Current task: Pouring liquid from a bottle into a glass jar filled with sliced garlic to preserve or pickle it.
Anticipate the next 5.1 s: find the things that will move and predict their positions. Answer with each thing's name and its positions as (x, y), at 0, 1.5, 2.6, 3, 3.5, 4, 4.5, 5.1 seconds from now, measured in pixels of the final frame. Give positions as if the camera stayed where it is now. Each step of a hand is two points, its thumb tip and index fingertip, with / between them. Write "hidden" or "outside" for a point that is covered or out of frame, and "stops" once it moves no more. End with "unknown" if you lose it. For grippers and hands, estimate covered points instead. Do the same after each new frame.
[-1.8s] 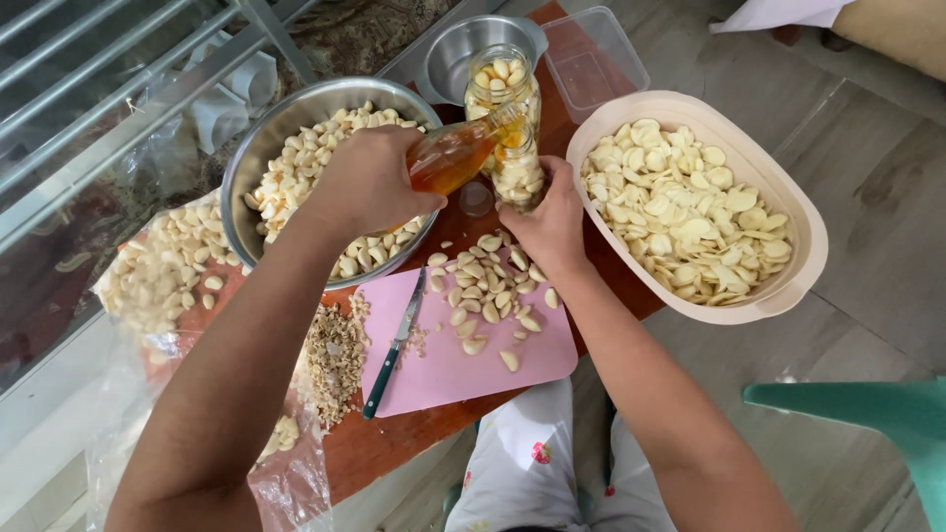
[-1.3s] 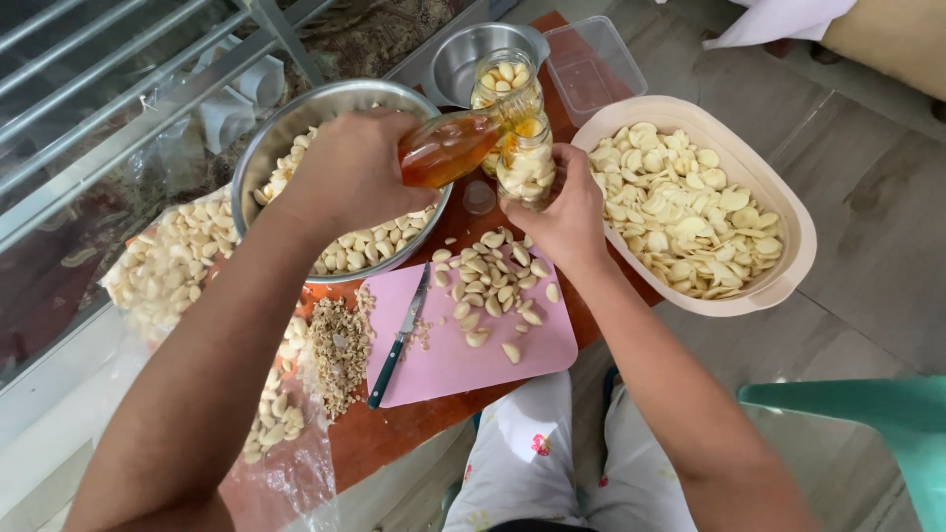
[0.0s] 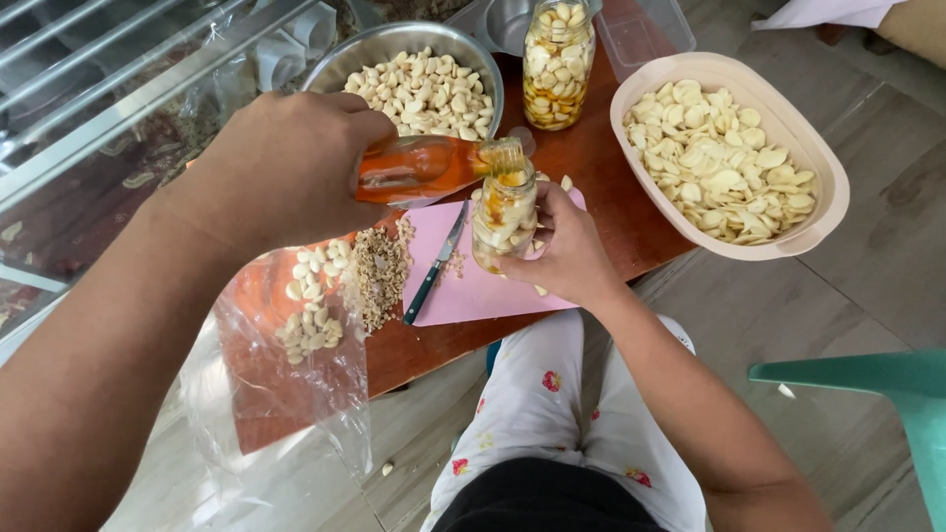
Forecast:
left hand: (383, 198)/(363, 176) (378, 203)/(363, 176) (376, 213)/(364, 178) (381, 214)/(370, 181) (378, 208)/(362, 179) (384, 210)/(367, 174) (381, 204)/(366, 174) (390, 214)/(388, 180)

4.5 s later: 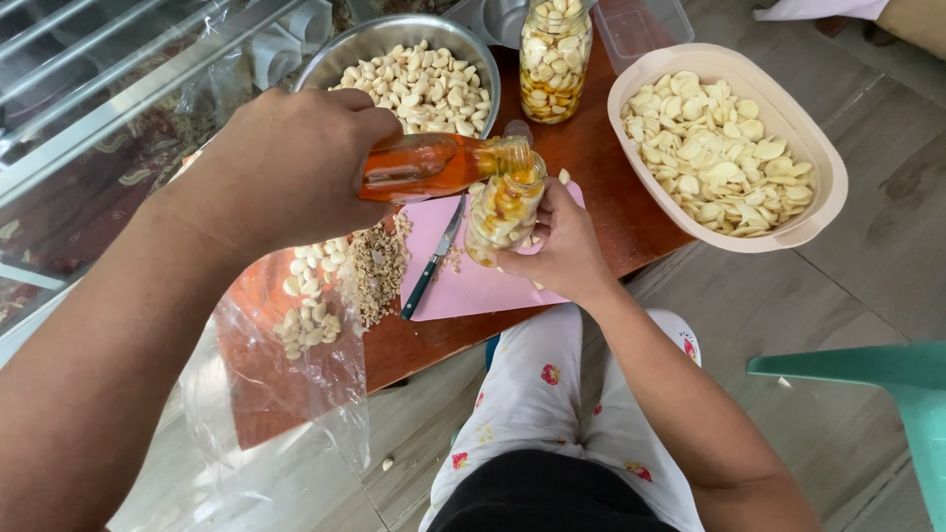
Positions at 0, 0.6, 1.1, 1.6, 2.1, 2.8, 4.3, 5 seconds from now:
left hand: (378, 197)/(362, 167) (387, 207)/(384, 173) (386, 212)/(385, 169) (384, 205)/(378, 165) (379, 191)/(368, 160) stops

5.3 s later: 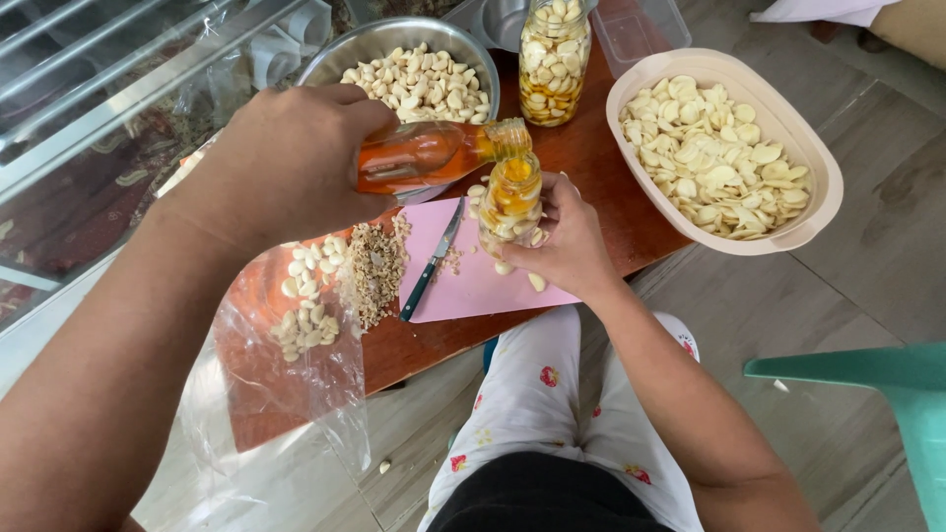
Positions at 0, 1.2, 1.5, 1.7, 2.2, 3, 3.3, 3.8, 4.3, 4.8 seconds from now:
glass bottle of amber liquid: (408, 157) (419, 154) (419, 155) (418, 156) (413, 153) (438, 154) (450, 137) (476, 86) (493, 48) (489, 25)
small narrow glass jar of garlic: (510, 202) (513, 198) (514, 199) (514, 199) (515, 199) (523, 185) (539, 162) (562, 113) (576, 71) (601, 33)
left hand: (378, 193)/(368, 158) (394, 197)/(390, 154) (391, 199)/(391, 154) (388, 200)/(386, 155) (384, 190)/(373, 158) (428, 205)/(415, 161) (441, 187)/(427, 151) (455, 123)/(451, 98) (485, 94)/(473, 65) (482, 67)/(469, 40)
right hand: (494, 250)/(523, 183) (498, 245)/(528, 181) (496, 246)/(528, 179) (497, 247)/(528, 178) (496, 247)/(529, 180) (507, 234)/(539, 168) (520, 217)/(553, 154) (544, 174)/(574, 109) (557, 130)/(591, 69) (571, 96)/(613, 36)

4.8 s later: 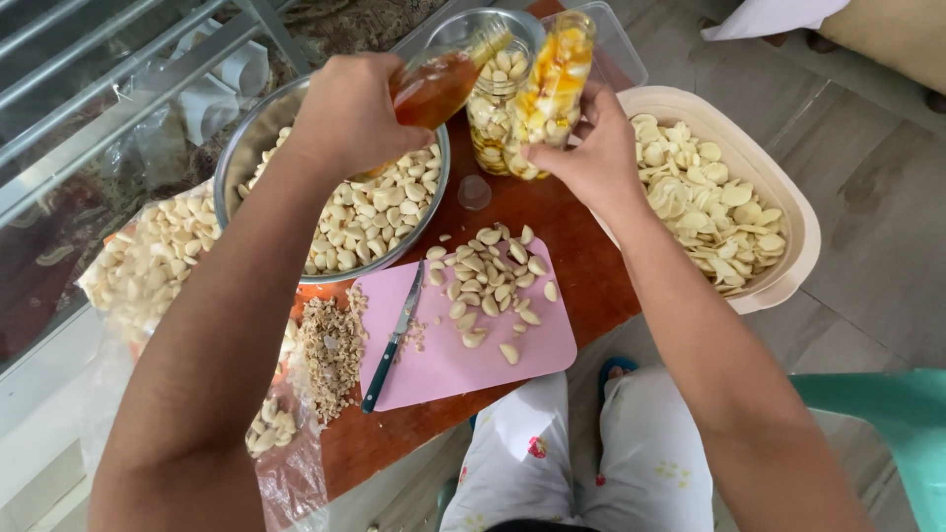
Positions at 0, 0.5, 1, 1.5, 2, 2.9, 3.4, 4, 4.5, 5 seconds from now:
glass bottle of amber liquid: (426, 92) (418, 72) (411, 49) (425, 45) (429, 46) (437, 41) (416, 47) (428, 51) (439, 40) (416, 43)
small narrow glass jar of garlic: (550, 98) (529, 167) (521, 160) (523, 169) stops
left hand: (423, 137)/(406, 108) (384, 104)/(387, 70) (374, 76)/(380, 56) (386, 78)/(388, 42) (393, 81)/(399, 44) (393, 75)/(401, 37) (378, 79)/(383, 45) (384, 80)/(396, 50) (396, 76)/(402, 41) (376, 77)/(379, 38)
right hand: (524, 160)/(564, 93) (512, 207)/(549, 154) (502, 198)/(536, 150) (559, 280)/(574, 235) (570, 280)/(572, 246) stops

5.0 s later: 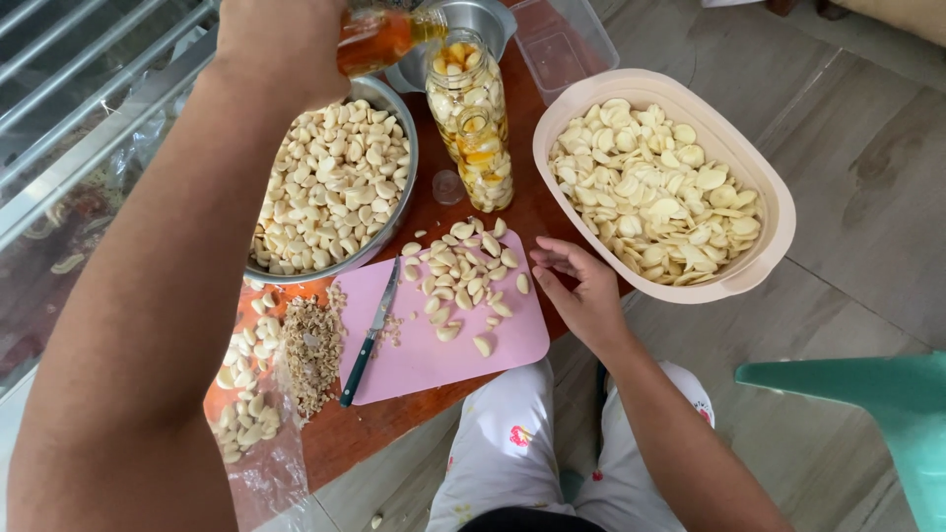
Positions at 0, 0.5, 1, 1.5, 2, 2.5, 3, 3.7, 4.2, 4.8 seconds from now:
glass bottle of amber liquid: (367, 41) (370, 57) (382, 57) (391, 44) (378, 61) (379, 52) (391, 43) (378, 54) (389, 39) (393, 45)
left hand: (328, 78)/(330, 39) (330, 93)/(333, 55) (344, 91)/(348, 52) (348, 80)/(351, 53) (343, 96)/(344, 56) (347, 92)/(343, 58) (355, 82)/(356, 46) (337, 87)/(343, 56) (348, 75)/(345, 46) (354, 81)/(355, 50)

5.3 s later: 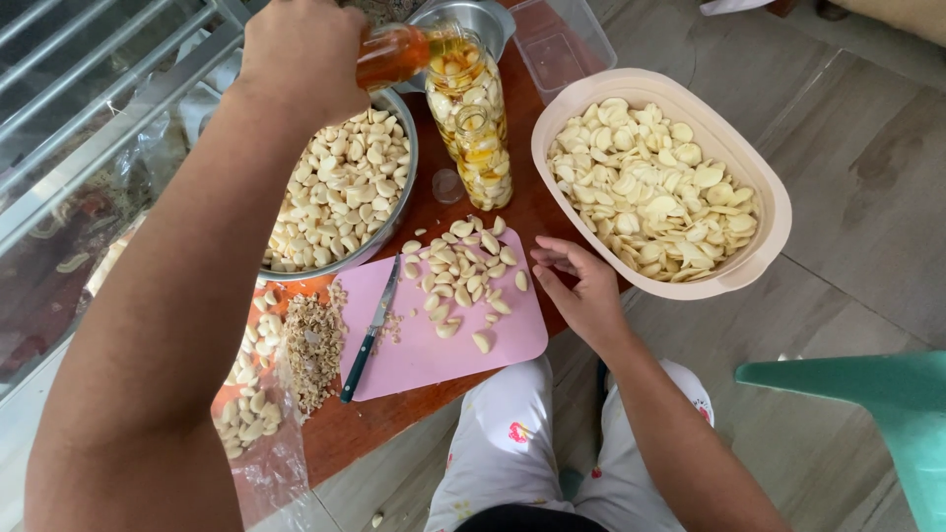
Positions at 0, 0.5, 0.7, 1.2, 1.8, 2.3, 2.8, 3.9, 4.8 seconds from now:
glass bottle of amber liquid: (386, 56) (379, 48) (381, 44) (384, 55) (375, 85) (370, 86) (367, 71) (367, 74) (389, 130)
left hand: (347, 92)/(351, 53) (334, 80)/(336, 55) (342, 79)/(340, 47) (351, 93)/(349, 59) (389, 120)/(355, 90) (393, 117)/(340, 93) (390, 99)/(338, 74) (387, 103)/(341, 76) (378, 178)/(362, 134)

